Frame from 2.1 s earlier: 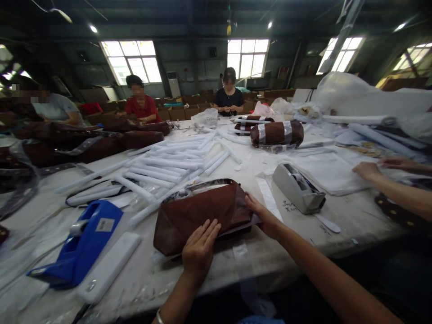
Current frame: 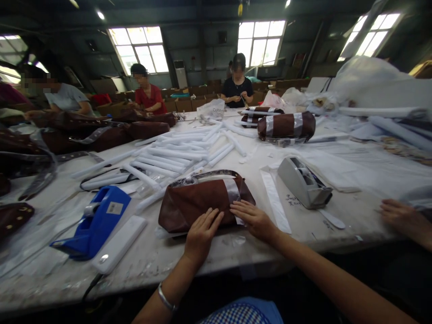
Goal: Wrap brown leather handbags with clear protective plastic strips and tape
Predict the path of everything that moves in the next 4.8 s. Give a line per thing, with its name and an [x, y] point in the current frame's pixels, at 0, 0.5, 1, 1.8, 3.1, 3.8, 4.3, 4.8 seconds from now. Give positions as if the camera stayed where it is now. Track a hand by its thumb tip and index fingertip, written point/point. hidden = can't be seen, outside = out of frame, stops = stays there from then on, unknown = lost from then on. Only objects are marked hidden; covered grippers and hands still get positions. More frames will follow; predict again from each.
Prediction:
left hand: [211, 224]/[222, 213] [223, 223]/[235, 209] [227, 225]/[238, 213] [233, 226]/[237, 213] [232, 221]/[238, 214] [227, 224]/[236, 218] [225, 225]/[238, 212] [224, 225]/[238, 213]
right hand: [245, 217]/[230, 210] [246, 223]/[234, 218] [246, 239]/[234, 233] [240, 220]/[235, 214] [256, 249]/[243, 246] [234, 200]/[235, 201] [251, 190]/[249, 183] [313, 177]/[313, 181]

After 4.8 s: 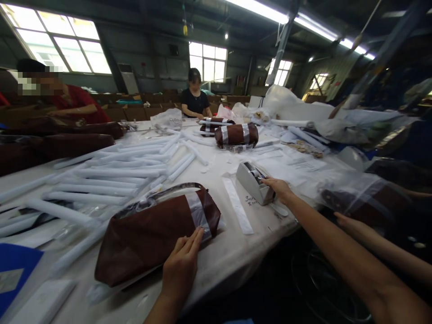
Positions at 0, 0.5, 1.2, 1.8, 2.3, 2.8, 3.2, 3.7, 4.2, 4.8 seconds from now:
brown leather handbag: [159, 236] [158, 238] [155, 238] [159, 234] [161, 231] [162, 229] [163, 229] [165, 228] [160, 218] [155, 210]
clear plastic strip: [198, 214] [198, 215] [197, 214] [198, 220] [198, 215] [201, 227] [202, 224] [196, 215] [188, 198] [177, 182]
piece of clear tape: hidden [274, 192] [275, 209] [196, 215] [197, 211] hidden hidden hidden hidden hidden
left hand: [189, 248]/[203, 230] [190, 247]/[205, 227] [190, 247]/[204, 229] [191, 247]/[202, 231] [192, 246]/[202, 230] [190, 252]/[200, 236] [138, 276]/[147, 251] [138, 276]/[147, 254] [141, 271]/[136, 250] [129, 257]/[118, 237]
right hand: [262, 178]/[263, 181] [279, 189]/[276, 192] [285, 213]/[273, 213] [197, 220]/[202, 215] [193, 196]/[198, 189] [183, 214]/[178, 200] [185, 211]/[180, 200] [186, 244]/[182, 247] [175, 241]/[174, 237] [236, 201]/[234, 201]

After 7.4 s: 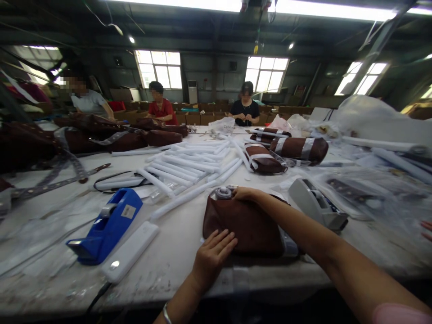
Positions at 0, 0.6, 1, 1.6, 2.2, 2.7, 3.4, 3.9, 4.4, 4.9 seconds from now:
brown leather handbag: [248, 225] [248, 226] [250, 226] [252, 228] [257, 224] stops
clear plastic strip: [288, 241] [288, 244] [290, 245] [283, 215] [287, 228] stops
clear plastic strip: hidden [228, 185] [232, 187] [237, 210] [238, 231] [236, 219] [237, 225] stops
left hand: [227, 248]/[238, 240] [228, 247]/[237, 240] [229, 249]/[240, 242] [230, 252]/[238, 245] [230, 252]/[239, 240] [234, 262]/[239, 240] [231, 254]/[239, 247] [233, 252]/[242, 245] [235, 254]/[242, 252] [233, 262]/[240, 259]

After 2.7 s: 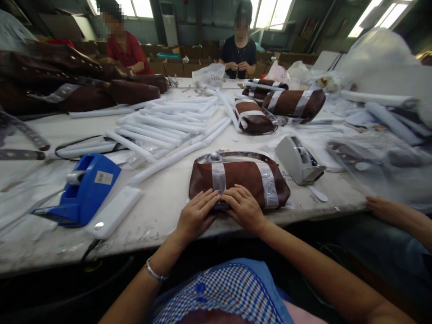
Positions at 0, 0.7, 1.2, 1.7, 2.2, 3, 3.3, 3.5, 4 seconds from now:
clear plastic strip: [268, 184] [269, 183] [269, 182] [269, 182] [271, 183] [270, 176] [270, 179] stops
left hand: [217, 213]/[221, 196] [214, 208]/[221, 201] [216, 206]/[224, 200] [217, 207]/[224, 205] [216, 213]/[222, 211] [213, 208]/[226, 194] stops
right hand: [224, 207]/[220, 198] [240, 234]/[225, 230] [230, 242]/[220, 238] [235, 239]/[223, 237] [226, 191]/[219, 193] [232, 172]/[231, 166] [309, 153]/[309, 153] [312, 156]/[311, 163] [341, 165]/[335, 166]

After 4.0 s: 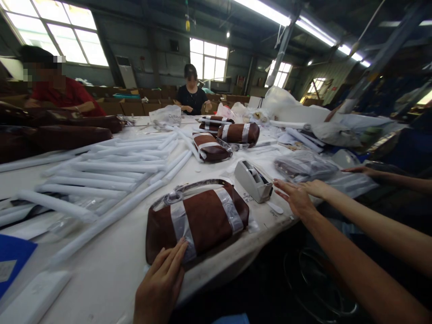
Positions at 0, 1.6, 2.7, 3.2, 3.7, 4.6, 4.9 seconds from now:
brown leather handbag: [197, 222] [203, 221] [205, 220] [202, 232] [194, 198] [219, 121] [219, 121]
clear plastic strip: [229, 210] [189, 250] [224, 198] [219, 192] [227, 155] [228, 86] [228, 86]
clear plastic strip: [182, 229] [189, 230] [183, 231] [171, 248] [173, 202] [212, 122] [212, 122]
piece of clear tape: [273, 184] [179, 228] hidden hidden hidden hidden hidden
left hand: [176, 262]/[187, 242] [175, 266]/[186, 244] [164, 220]/[149, 208] [143, 227]/[135, 209] [91, 214]/[99, 206] [43, 247]/[45, 239] [106, 251]/[107, 249]
right hand: [278, 182]/[276, 184] [177, 228]/[180, 212] unknown

